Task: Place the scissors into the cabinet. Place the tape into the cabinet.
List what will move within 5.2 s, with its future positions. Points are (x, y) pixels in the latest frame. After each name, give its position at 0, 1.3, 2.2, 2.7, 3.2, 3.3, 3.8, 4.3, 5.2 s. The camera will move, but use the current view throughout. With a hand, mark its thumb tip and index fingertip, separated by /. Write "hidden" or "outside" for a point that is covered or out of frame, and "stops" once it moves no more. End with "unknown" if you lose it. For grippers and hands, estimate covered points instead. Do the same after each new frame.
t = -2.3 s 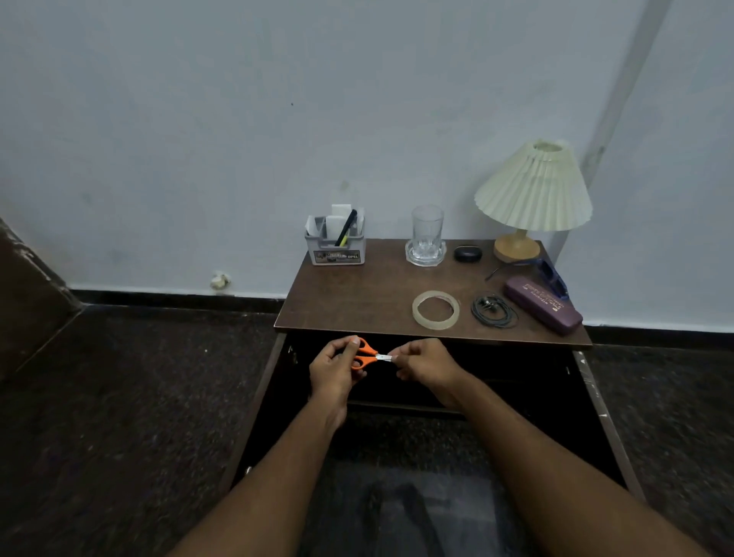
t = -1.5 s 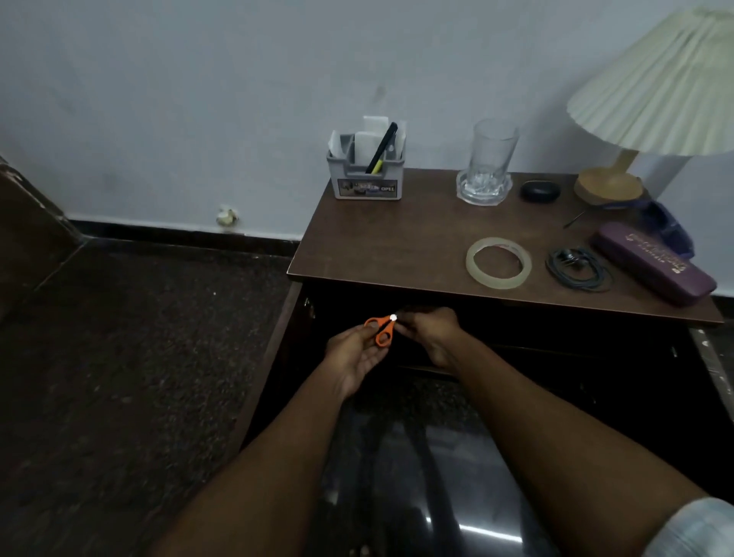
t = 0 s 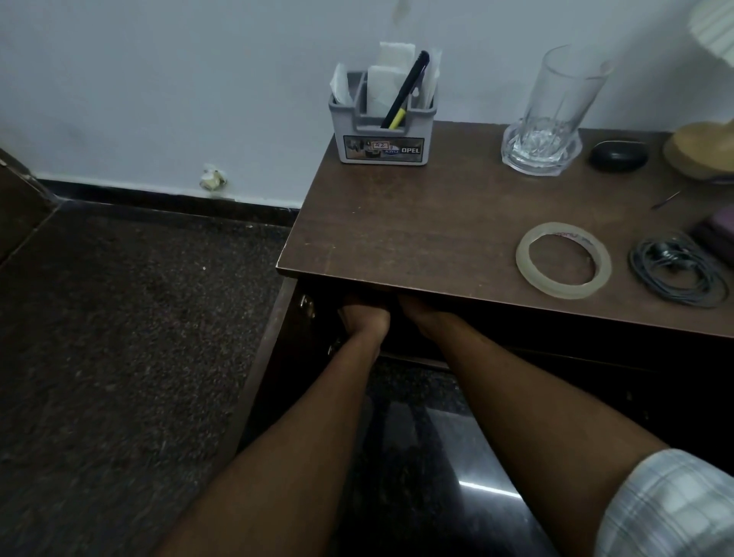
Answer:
roll of clear tape: (563, 261) (563, 261) (564, 263) (532, 322) (467, 373) (466, 356) (450, 312) hidden hidden
left hand: (375, 298)/(359, 292) (491, 339)/(498, 348) (554, 259)/(538, 261) (509, 333)/(496, 353) (444, 384)/(443, 407) (438, 364)/(439, 382) (435, 328)/(427, 323) (428, 311)/(418, 303) (445, 321)/(433, 320)
right hand: (390, 279)/(393, 274) (517, 350)/(516, 346) (590, 278)/(610, 254) (577, 326)/(592, 290) (498, 388)/(504, 379) (497, 372)/(499, 365) (472, 325)/(478, 325) (474, 298)/(479, 294) (474, 329)/(469, 325)

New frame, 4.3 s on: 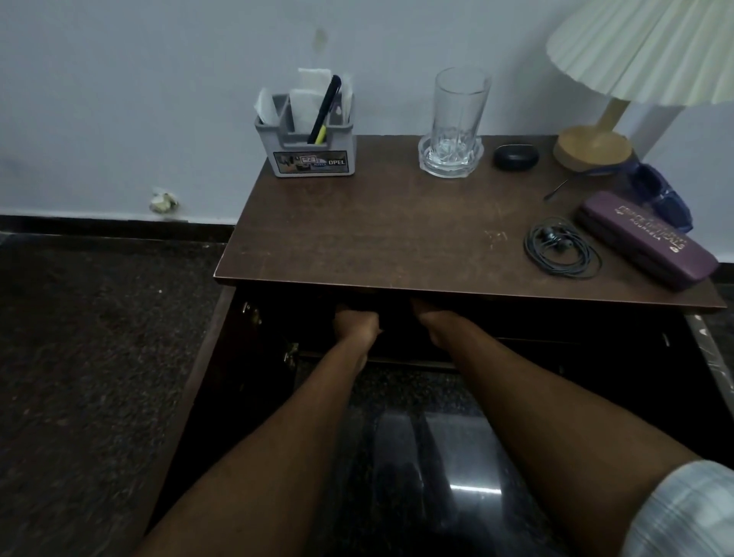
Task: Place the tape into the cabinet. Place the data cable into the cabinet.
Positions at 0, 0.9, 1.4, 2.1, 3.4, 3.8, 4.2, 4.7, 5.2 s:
coiled dark data cable: (561, 249) (561, 249) (561, 249) (561, 249) (552, 247) (538, 258) (542, 270) (544, 296) (496, 353)
left hand: (370, 308)/(363, 302) (382, 314)/(375, 316) (424, 374)/(436, 369) (563, 310)/(577, 309) (554, 265)/(527, 242) (539, 271)/(520, 249) (542, 273)/(531, 258) (540, 309)/(532, 293) (498, 354)/(505, 345)
right hand: (411, 292)/(418, 289) (408, 318)/(406, 316) (462, 344)/(465, 342) (627, 307)/(625, 308) (589, 269)/(603, 265) (567, 273)/(579, 273) (569, 277)/(575, 278) (571, 302)/(582, 290) (513, 360)/(515, 346)

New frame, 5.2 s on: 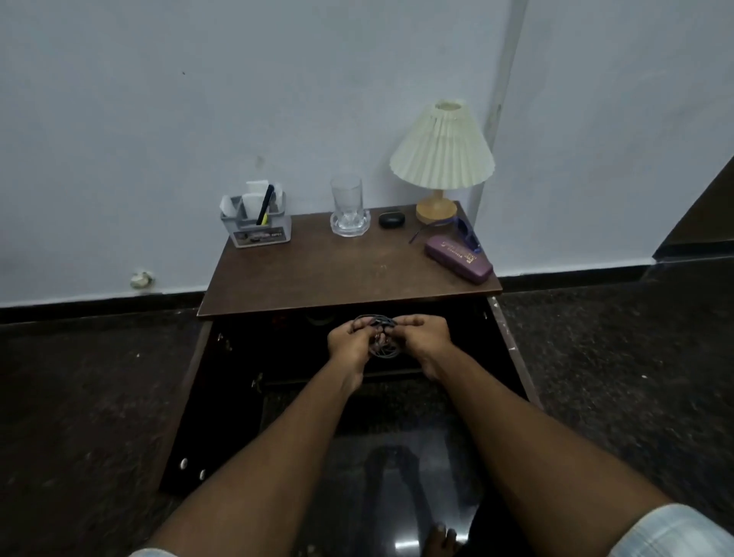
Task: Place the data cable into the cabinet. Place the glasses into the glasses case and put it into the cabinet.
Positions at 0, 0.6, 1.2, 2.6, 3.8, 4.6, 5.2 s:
blue sunglasses: (467, 234) (467, 234) (467, 234) (467, 234) (467, 234) (456, 222) (360, 289)
left hand: (379, 333)/(379, 326) (364, 339)/(361, 331) (351, 320)/(356, 315) (349, 328)/(351, 329) (401, 270)/(411, 261) (396, 264)/(405, 255) (318, 321)/(316, 310)
right hand: (387, 335)/(390, 328) (367, 340)/(368, 332) (378, 316)/(380, 314) (388, 324)/(394, 322) (465, 243)/(467, 241) (464, 233)/(463, 223) (362, 293)/(369, 278)

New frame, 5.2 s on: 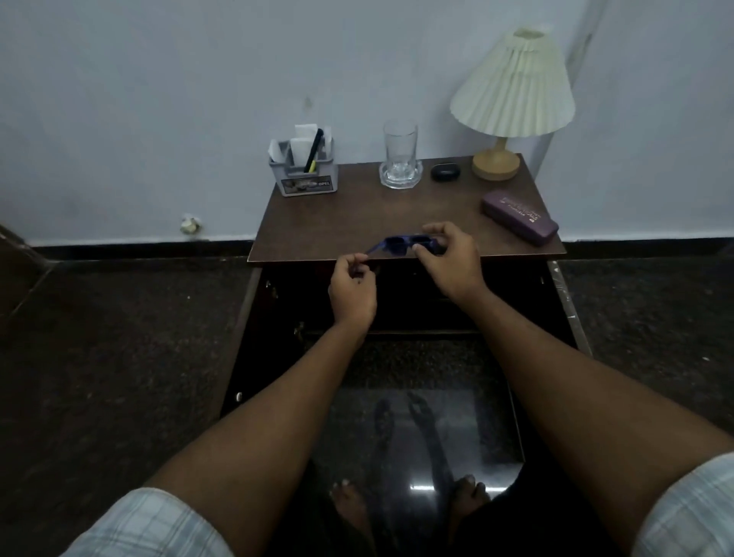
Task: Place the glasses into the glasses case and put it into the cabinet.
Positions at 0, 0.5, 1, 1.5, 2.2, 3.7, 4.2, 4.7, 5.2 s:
blue sunglasses: (411, 243) (402, 244) (403, 242) (398, 239) (377, 230) stops
purple glasses case: (518, 217) (518, 217) (518, 217) (518, 217) (518, 217) (518, 217) (518, 217) (512, 210) (506, 209)
left hand: (367, 273)/(366, 262) (363, 247)/(362, 237) (365, 230)/(361, 221) (386, 246)/(384, 239) (375, 249)/(371, 230) (364, 255)/(337, 231) (419, 251)/(420, 236) (493, 234)/(493, 217) (481, 234)/(480, 225)
right hand: (415, 247)/(423, 232) (426, 238)/(426, 232) (432, 229)/(427, 233) (424, 215)/(414, 221) (409, 237)/(405, 235) (408, 232)/(412, 226) (460, 236)/(467, 224) (495, 231)/(518, 197) (506, 226)/(515, 207)

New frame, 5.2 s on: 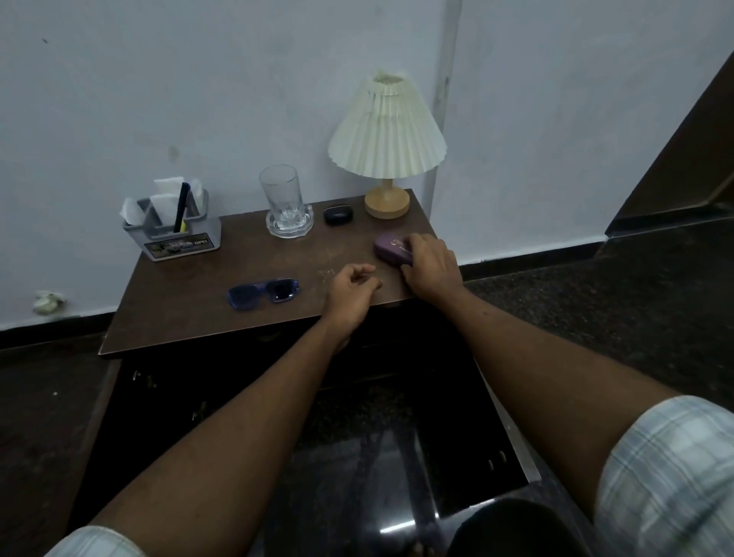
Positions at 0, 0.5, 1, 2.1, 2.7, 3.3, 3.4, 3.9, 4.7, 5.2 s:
blue sunglasses: (263, 293) (263, 293) (263, 293) (263, 293) (263, 293) (255, 293) (256, 292) (252, 277) (262, 323) (259, 349)
purple glasses case: (399, 250) (345, 272) (289, 322) (260, 345) (257, 357) (267, 349) (269, 349) (272, 346) (268, 339) (263, 332)
left hand: (376, 280)/(375, 271) (336, 294)/(305, 271) (284, 342)/(255, 309) (254, 377)/(229, 324) (240, 397)/(205, 326) (250, 389)/(217, 326) (251, 389)/(218, 326) (253, 386)/(221, 321) (251, 380)/(215, 316) (251, 379)/(215, 318)
right hand: (402, 267)/(407, 246) (356, 293)/(351, 254) (299, 347)/(292, 306) (252, 338)/(251, 323) (253, 315)/(257, 315) (262, 289)/(264, 277) (265, 289)/(266, 284) (269, 271)/(266, 279) (273, 311)/(272, 316) (272, 332)/(269, 334)

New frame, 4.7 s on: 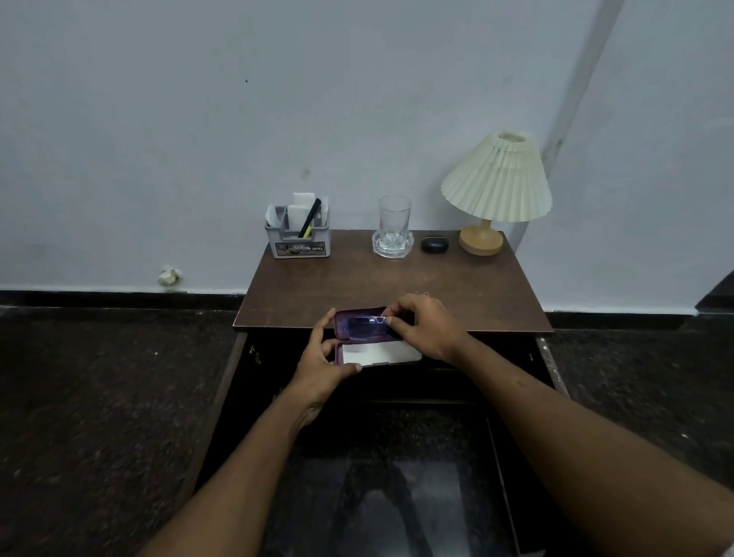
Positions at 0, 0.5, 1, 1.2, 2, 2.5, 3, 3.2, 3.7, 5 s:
blue sunglasses: (376, 326) (369, 348) (372, 351) (377, 350) (376, 354) hidden hidden hidden hidden hidden
purple glasses case: (376, 341) (372, 334) (373, 336) (379, 336) (379, 347) (378, 350) (381, 351) (381, 350) (389, 350) (448, 373)
left hand: (362, 373)/(338, 313) (362, 372)/(337, 314) (357, 375)/(338, 314) (360, 375)/(341, 312) (361, 367)/(357, 333) (355, 343)/(355, 333) (358, 347)/(358, 336) (360, 354)/(358, 335) (361, 344)/(363, 340) (429, 367)/(420, 354)
right hand: (390, 317)/(387, 321) (385, 336)/(381, 337) (393, 325)/(390, 318) (408, 306)/(415, 292) (418, 328)/(399, 330) (402, 342)/(397, 335) (405, 340)/(401, 334) (409, 339)/(404, 338) (417, 336)/(414, 347) (463, 382)/(466, 377)

